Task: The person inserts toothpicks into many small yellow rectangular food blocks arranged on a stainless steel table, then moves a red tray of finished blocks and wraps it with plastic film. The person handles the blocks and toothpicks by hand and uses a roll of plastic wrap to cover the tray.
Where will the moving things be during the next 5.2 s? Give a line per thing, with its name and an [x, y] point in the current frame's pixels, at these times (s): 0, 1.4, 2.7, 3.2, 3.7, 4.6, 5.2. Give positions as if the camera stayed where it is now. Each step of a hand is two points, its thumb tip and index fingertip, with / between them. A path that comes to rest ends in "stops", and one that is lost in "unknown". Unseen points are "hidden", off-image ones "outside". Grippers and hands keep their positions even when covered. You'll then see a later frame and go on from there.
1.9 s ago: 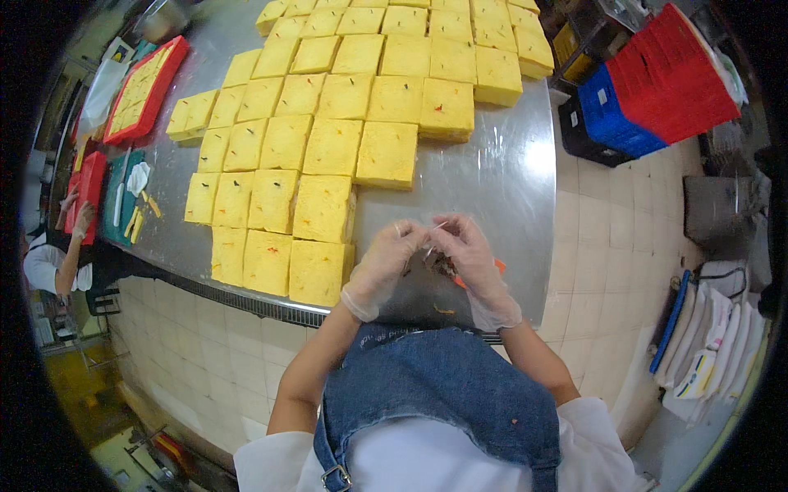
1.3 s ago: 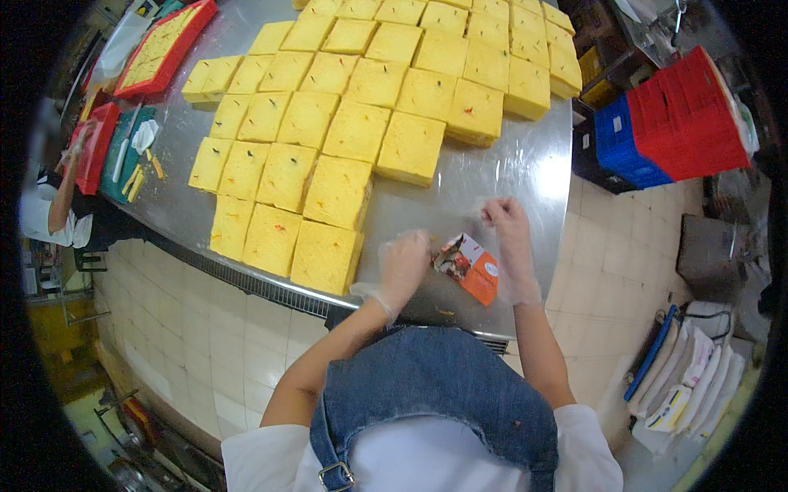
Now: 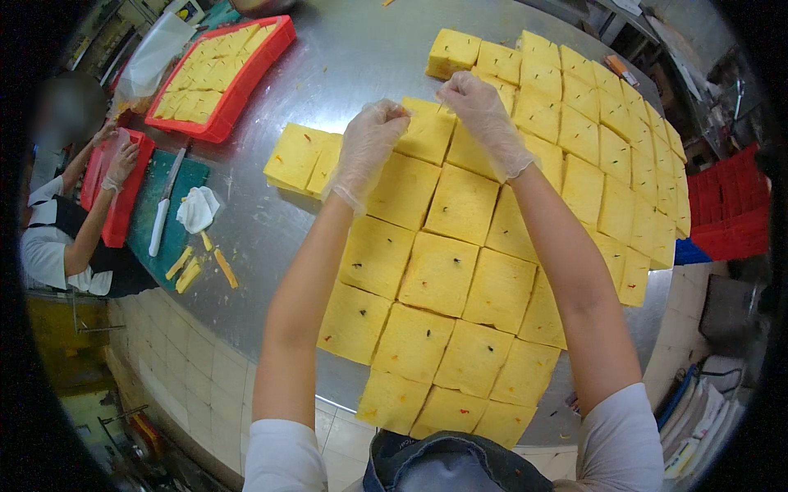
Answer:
orange toothpick box: [590, 403] [590, 403] [581, 387] [583, 390] [587, 389] [592, 398] [590, 399]
bunch of frilled toothpicks: hidden hidden hidden hidden hidden [571, 375] [603, 355]
left hand: [403, 120]/[403, 119] [500, 191]/[501, 163] [565, 391]/[573, 376] [570, 396]/[576, 383] [575, 383]/[578, 368] [551, 371]/[544, 367] [604, 360]/[600, 354]
right hand: [438, 92]/[450, 95] [608, 346]/[616, 310] [576, 405]/[596, 371] [576, 403]/[594, 373] [579, 399]/[600, 370] [582, 382]/[581, 378] [598, 358]/[593, 354]

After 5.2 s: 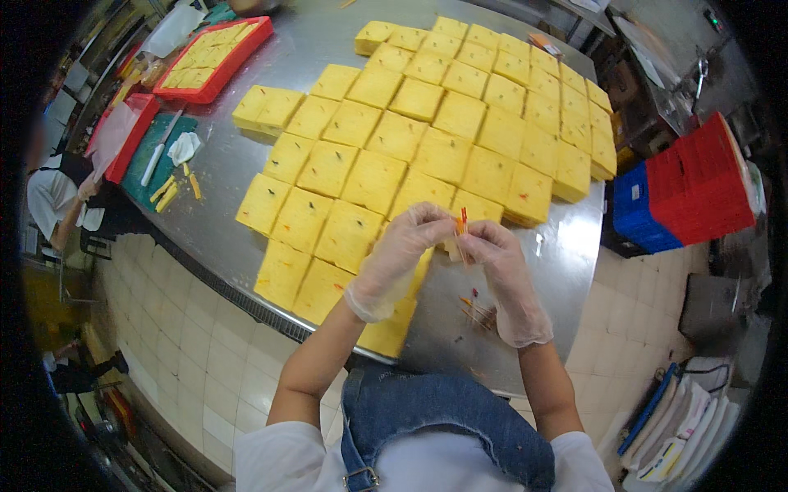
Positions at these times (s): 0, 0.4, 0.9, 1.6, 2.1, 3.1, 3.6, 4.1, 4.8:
bunch of frilled toothpicks: [463, 229] [412, 129] [407, 70] [390, 67] [425, 62] [434, 77] [415, 79] [449, 74] [437, 88]
left hand: [454, 223]/[455, 223] [347, 103]/[349, 104] [361, 79]/[361, 80] [384, 61]/[386, 66] [386, 53]/[383, 56] [365, 93]/[362, 94] [414, 75]/[415, 80] [411, 78]/[410, 85] [413, 103]/[411, 99]
right hand: [462, 236]/[461, 237] [406, 129]/[407, 125] [402, 70]/[407, 69] [387, 72]/[389, 71] [419, 62]/[421, 65] [429, 78]/[432, 79] [414, 86]/[417, 86] [442, 80]/[448, 82] [433, 89]/[441, 93]

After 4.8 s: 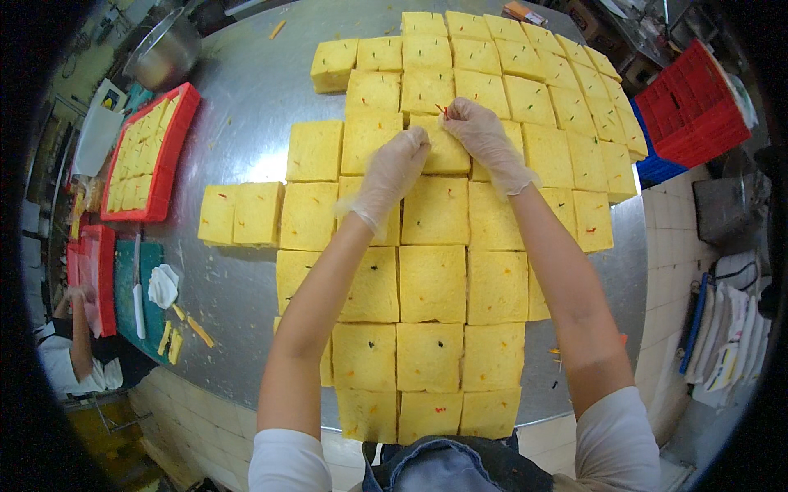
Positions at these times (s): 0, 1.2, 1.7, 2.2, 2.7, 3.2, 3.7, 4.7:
bunch of frilled toothpicks: [446, 114] [512, 108] [525, 117] [511, 120] [496, 124] hidden hidden hidden
bunch of frilled toothpicks: [564, 354] [564, 354] [564, 354] [564, 354] [564, 354] [564, 354] [553, 344] [584, 349]
left hand: [426, 146]/[421, 142] [494, 164]/[493, 136] [456, 129]/[455, 107] [472, 145]/[466, 119] [491, 167]/[481, 128] [496, 150]/[490, 118] [575, 301]/[578, 289] [578, 333]/[570, 328]
right hand: [443, 118]/[452, 118] [511, 110]/[510, 110] [520, 128]/[524, 131] [508, 127]/[513, 128] [497, 128]/[500, 127] [502, 117]/[503, 112] [546, 346]/[550, 342] [514, 157]/[515, 156]

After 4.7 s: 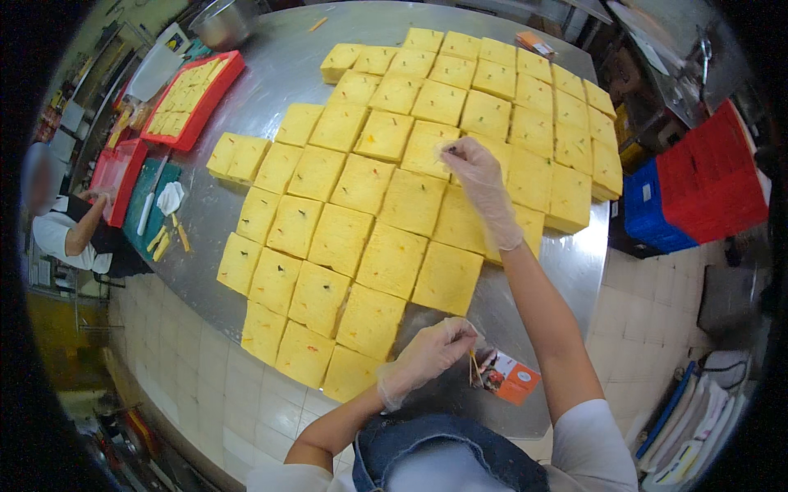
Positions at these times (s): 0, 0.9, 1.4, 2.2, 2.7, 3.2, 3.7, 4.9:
bunch of frilled toothpicks: [473, 359] [473, 359] [455, 309] [465, 305] [485, 334] [466, 328] [499, 324] [500, 141]
left hand: [474, 342]/[472, 337] [472, 337]/[472, 332] [437, 283]/[437, 275] [445, 280]/[445, 273] [427, 304]/[428, 294] [451, 346]/[449, 340] [478, 350]/[483, 343] [474, 164]/[471, 158]
right hand: [444, 154]/[449, 155] [423, 153]/[427, 150] [459, 223]/[460, 227] [476, 313]/[475, 307] [494, 335]/[496, 331] [477, 332]/[476, 324] [502, 327]/[506, 320] [498, 149]/[501, 145]

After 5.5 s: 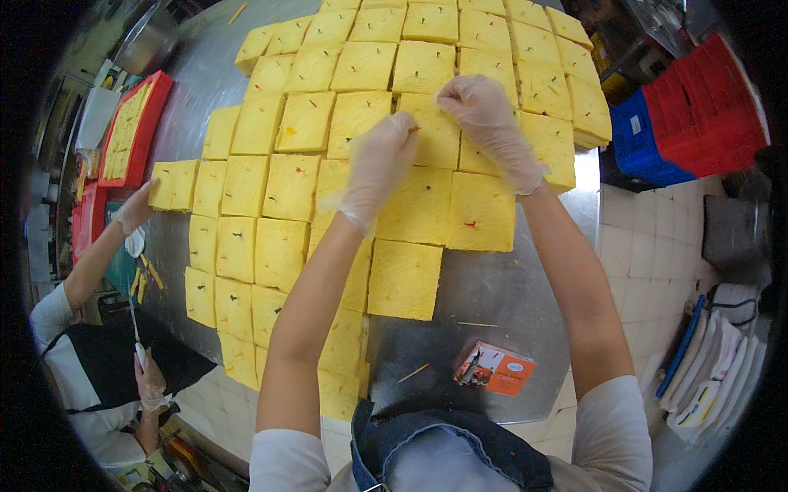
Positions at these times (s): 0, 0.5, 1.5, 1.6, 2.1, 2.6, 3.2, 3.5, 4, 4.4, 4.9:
orange toothpick box: [495, 368] [495, 368] [484, 365] [483, 371] [492, 404] [512, 395] [524, 381] [528, 378] [520, 390] [512, 398] [390, 440]
left hand: [415, 131]/[410, 127] [406, 135]/[401, 134] [404, 374]/[398, 364] [402, 368]/[397, 362] [471, 397]/[468, 393] [478, 409]/[477, 402] [482, 317]/[484, 299] [462, 305]/[462, 297] [491, 392]/[493, 384] [516, 402]/[506, 359] [386, 455]/[345, 408]
right hand: [442, 100]/[447, 98] [430, 108]/[435, 106] [494, 380]/[506, 343] [493, 384]/[506, 348] [493, 402]/[507, 383] [510, 404]/[536, 378] [505, 401]/[549, 366] [510, 396]/[552, 364] [506, 390]/[540, 357] [490, 386]/[528, 361] [386, 437]/[405, 408]

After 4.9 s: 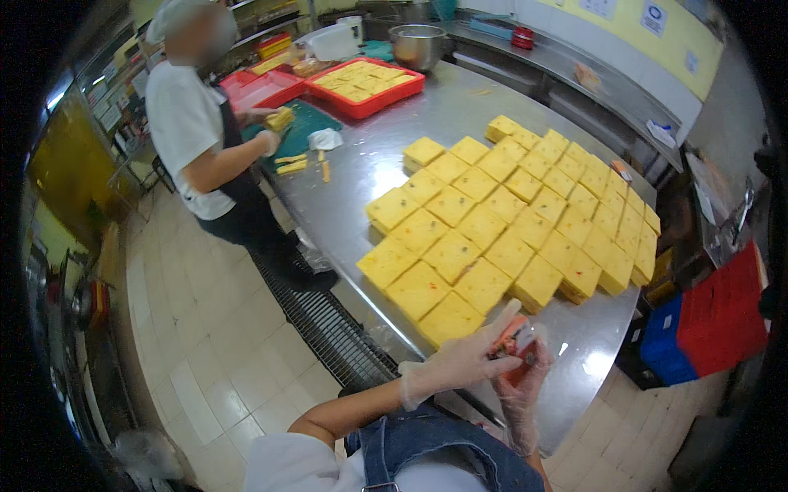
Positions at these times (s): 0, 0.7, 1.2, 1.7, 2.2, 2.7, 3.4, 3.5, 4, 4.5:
orange toothpick box: [517, 347] [443, 375] [592, 414] outside [669, 470] [701, 388] [667, 194] [649, 182] [642, 174] [642, 174]
left hand: [512, 355]/[511, 308] [288, 354]/[296, 330] [425, 454]/[420, 432] [375, 473]/[369, 470] outside [533, 444]/[525, 443] [679, 262]/[673, 260] [676, 240]/[670, 241] [643, 120]/[636, 118] [615, 91]/[598, 87]
right hand: [482, 372]/[528, 336] [442, 400]/[445, 380] [589, 436]/[591, 425] outside [668, 483]/[668, 477] [704, 403]/[702, 401] [681, 205]/[676, 203] [669, 192]/[663, 190] [657, 153]/[653, 146] [629, 124]/[626, 123]

